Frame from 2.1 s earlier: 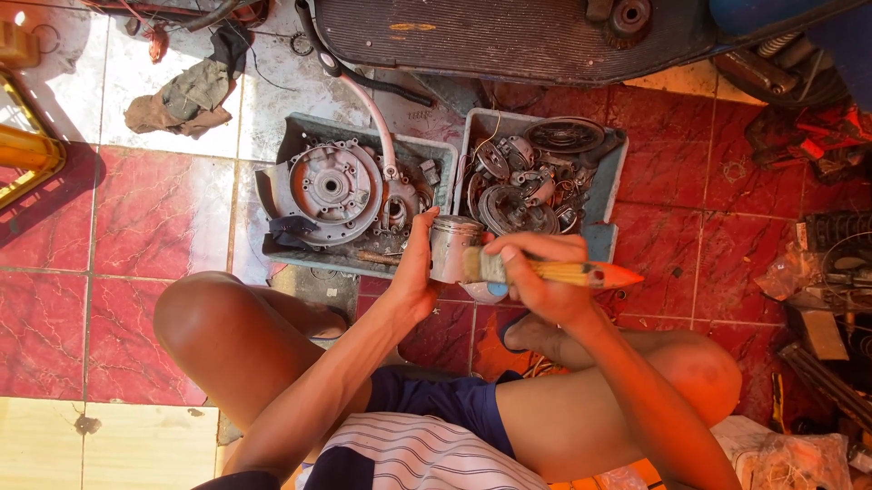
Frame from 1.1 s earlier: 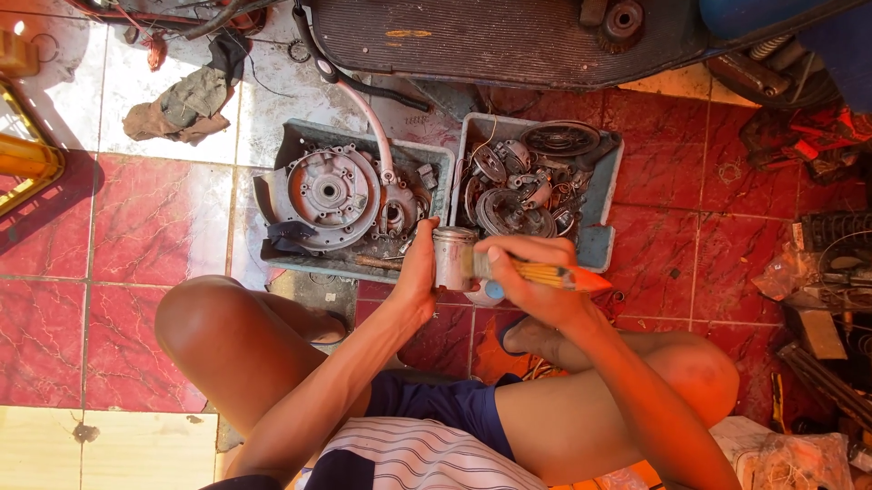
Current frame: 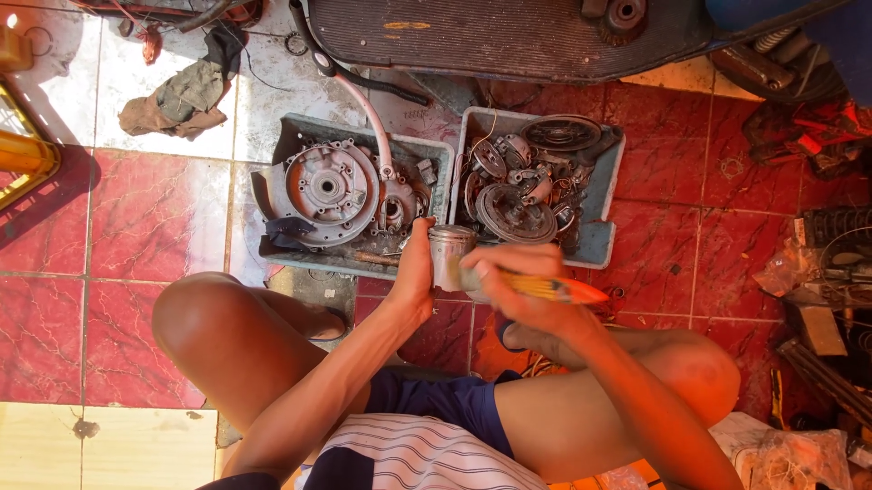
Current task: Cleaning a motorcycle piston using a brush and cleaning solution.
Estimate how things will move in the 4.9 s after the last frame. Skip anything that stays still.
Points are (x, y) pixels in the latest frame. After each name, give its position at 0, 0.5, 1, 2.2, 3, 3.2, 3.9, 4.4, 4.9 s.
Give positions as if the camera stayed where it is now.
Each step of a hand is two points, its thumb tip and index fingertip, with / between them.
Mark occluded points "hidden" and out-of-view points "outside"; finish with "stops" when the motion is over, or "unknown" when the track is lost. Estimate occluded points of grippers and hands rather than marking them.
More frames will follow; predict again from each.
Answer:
yellow paintbrush with orange tip: (531, 284) (538, 273) (536, 285) (525, 290) (527, 290) (531, 269) (541, 274) stops
left hand: (431, 209)/(448, 229) (432, 208)/(452, 227) (439, 211)/(456, 223) (427, 214)/(445, 237) (434, 224)/(442, 220) (434, 227)/(447, 225) (427, 218)/(451, 231) (434, 209)/(453, 225) (433, 213)/(452, 225)
right hand: (485, 260)/(467, 261) (496, 247)/(478, 249) (491, 263)/(474, 270) (480, 264)/(461, 264) (493, 298)/(468, 259) (491, 239)/(474, 233) (498, 245)/(480, 247) (502, 248)/(482, 246) (511, 239)/(492, 237)

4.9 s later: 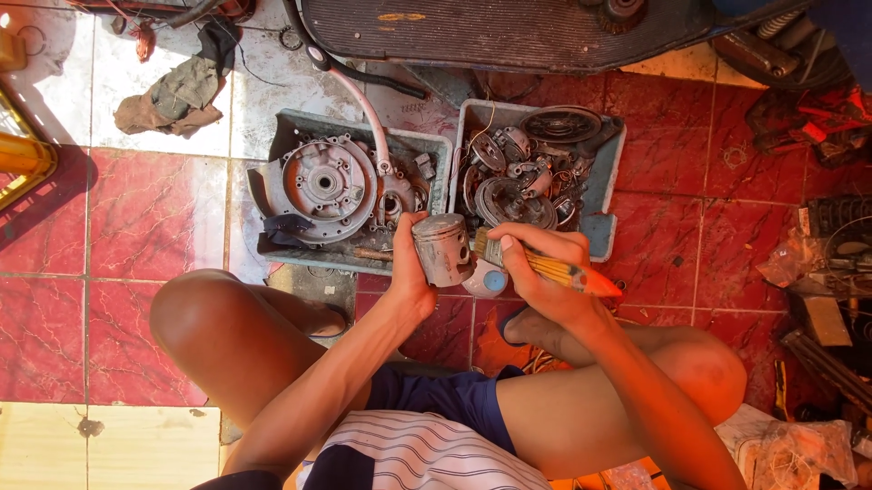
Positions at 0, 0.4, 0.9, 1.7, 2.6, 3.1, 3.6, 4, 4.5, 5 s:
silver metal piston: (443, 249) (440, 248) (435, 248) (434, 247) (436, 228) (424, 190) (426, 182) (437, 214) (413, 221) (416, 222)
yellow paintbrush with orange tip: (546, 267) (555, 255) (529, 269) (527, 260) (507, 274) (512, 255) (531, 232) (523, 250) (477, 287) (509, 266)
left hand: (431, 208)/(450, 220) (417, 208)/(454, 216) (414, 212)/(438, 219) (409, 214)/(434, 219) (406, 190)/(446, 202) (388, 145)/(434, 159) (404, 161)/(423, 159) (434, 185)/(435, 167) (403, 200)/(403, 180) (420, 202)/(411, 175)
right hand: (509, 233)/(490, 232) (514, 230)/(495, 229) (487, 249)/(471, 235) (491, 239)/(477, 232) (466, 250)/(452, 237) (477, 243)/(466, 209) (499, 200)/(484, 184) (499, 216)/(483, 202) (441, 257)/(428, 253) (486, 234)/(466, 223)

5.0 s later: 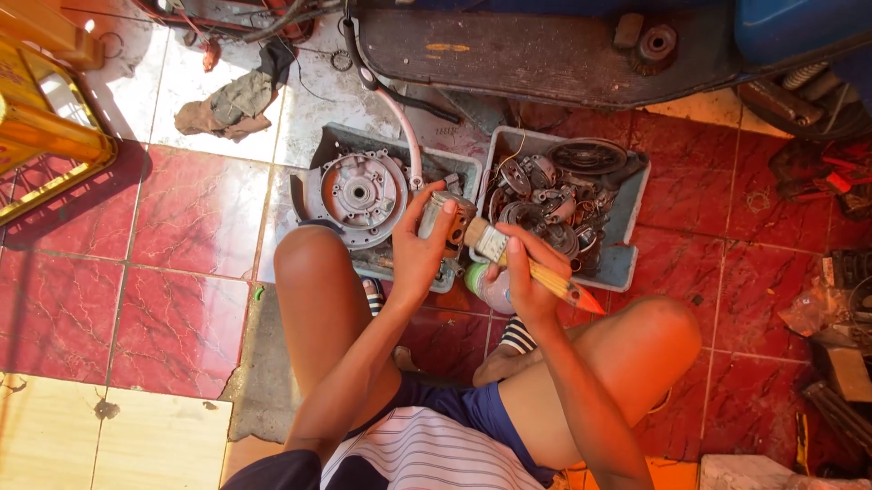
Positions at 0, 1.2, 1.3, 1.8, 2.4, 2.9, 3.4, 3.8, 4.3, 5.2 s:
silver metal piston: (450, 223) (441, 224) (441, 223) (451, 234) (454, 237) (457, 238) (461, 240) (463, 240) (463, 237) (448, 226)
yellow paintbrush with orange tip: (534, 269) (487, 257) (490, 265) (510, 254) (512, 260) (512, 255) (513, 253) (511, 254) (505, 257) (521, 256)
left hand: (456, 204)/(447, 182) (422, 202)/(425, 194) (421, 197)/(428, 191) (439, 204)/(451, 197) (441, 207)/(449, 202) (447, 209)/(454, 204) (454, 212)/(457, 207) (457, 215)/(454, 206) (458, 214)/(455, 202) (427, 199)/(446, 191)
right hand: (514, 238)/(496, 227) (467, 234)/(456, 230) (466, 236)/(453, 231) (492, 224)/(475, 218) (485, 238)/(471, 236) (490, 228)/(476, 223) (494, 225)/(481, 216) (490, 236)/(478, 231) (483, 241)/(472, 236) (496, 234)/(480, 234)

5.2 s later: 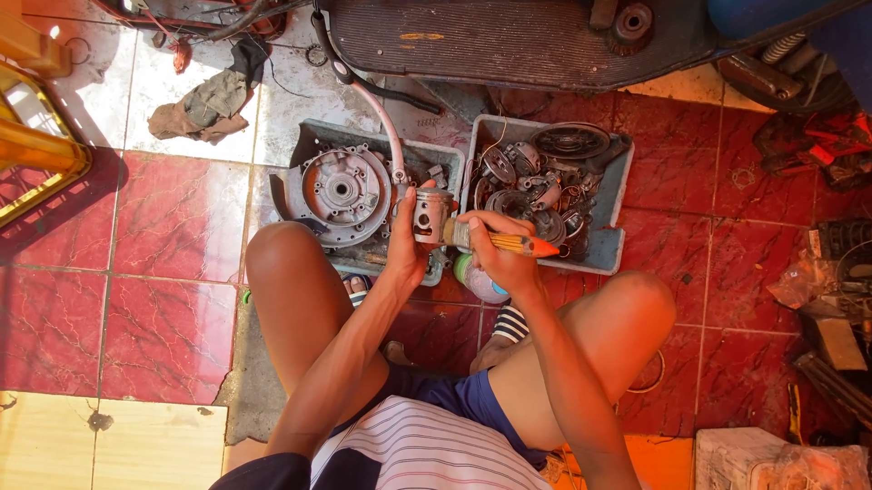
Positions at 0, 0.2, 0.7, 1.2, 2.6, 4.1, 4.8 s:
yellow paintbrush with orange tip: (500, 241) (489, 244) (498, 234) (495, 239) (503, 235) (510, 220) (515, 219)
left hand: (407, 189)/(428, 181) (411, 191)/(435, 183) (423, 192)/(442, 188) (423, 193)/(441, 190) (421, 194)/(449, 194) (427, 198)/(450, 201) (421, 197)/(440, 206)
right hand: (474, 221)/(459, 221) (463, 223)/(452, 222) (468, 217)/(455, 213) (465, 223)/(454, 222) (482, 209)/(466, 205) (483, 195)/(474, 188) (490, 195)/(481, 189)

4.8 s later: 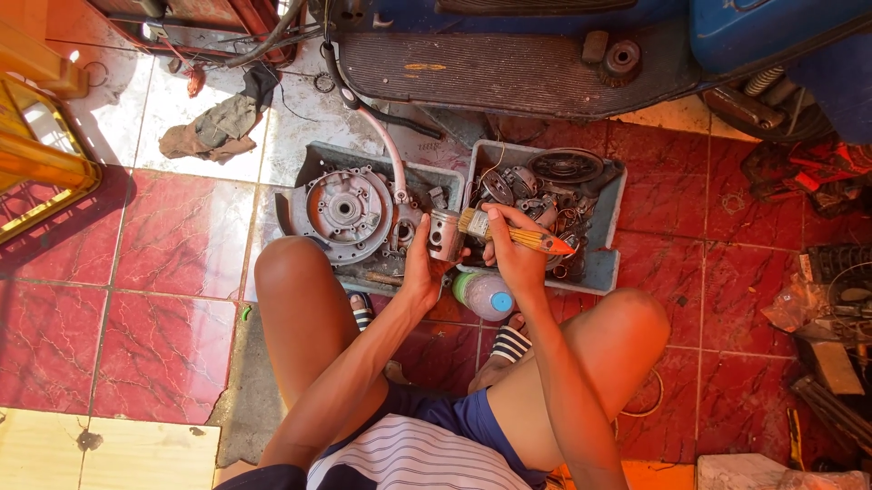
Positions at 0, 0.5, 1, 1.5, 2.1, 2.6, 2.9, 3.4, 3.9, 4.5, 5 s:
yellow paintbrush with orange tip: (516, 235) (508, 237) (510, 245) (501, 245) (511, 246) (511, 244) (511, 243) (520, 239) (509, 243) (493, 251) (485, 257)
left hand: (426, 214)/(443, 223) (428, 212)/(452, 220) (436, 217)/(451, 224) (434, 214)/(451, 229) (428, 208)/(452, 228) (443, 214)/(458, 232) (448, 220)/(454, 224) (441, 214)/(453, 224) (412, 204)/(450, 224) (401, 208)/(431, 211) (413, 205)/(433, 214)
right hand: (492, 213)/(484, 206) (487, 218)/(478, 211) (486, 222)/(476, 215) (479, 227)/(468, 222) (488, 221)/(471, 217) (491, 221)/(476, 217) (494, 218)/(478, 213) (504, 217)/(484, 215) (490, 218)/(475, 214) (472, 233)/(458, 232) (464, 239)/(453, 238)

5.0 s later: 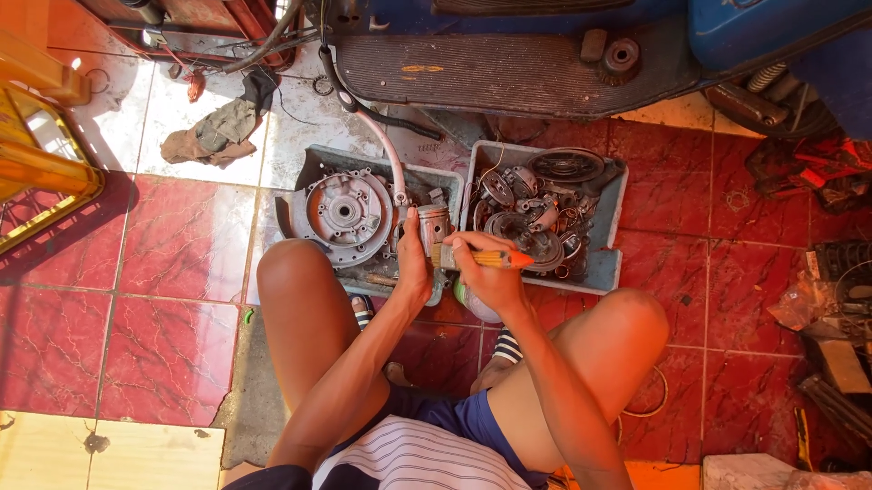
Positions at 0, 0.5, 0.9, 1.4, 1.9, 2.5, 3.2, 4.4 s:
silver metal piston: (433, 230) (442, 235) (445, 235) (447, 237) (448, 240) (441, 239) (438, 237) (445, 245)
yellow paintbrush with orange tip: (482, 257) (487, 258) (488, 257) (486, 262) (490, 255) (515, 236) (508, 242) (500, 248)
left hand: (410, 207)/(430, 215) (424, 225)/(433, 220) (438, 219)/(445, 218) (435, 220)/(444, 222) (435, 218)/(446, 220) (431, 210)/(430, 201) (409, 211)/(448, 219) (419, 211)/(457, 229)
right hand: (461, 241)/(450, 240) (460, 242)/(450, 241) (461, 232)/(450, 228) (458, 248)/(451, 250) (464, 231)/(455, 230) (490, 219)/(479, 218) (481, 229)/(471, 227) (474, 234)/(467, 237)

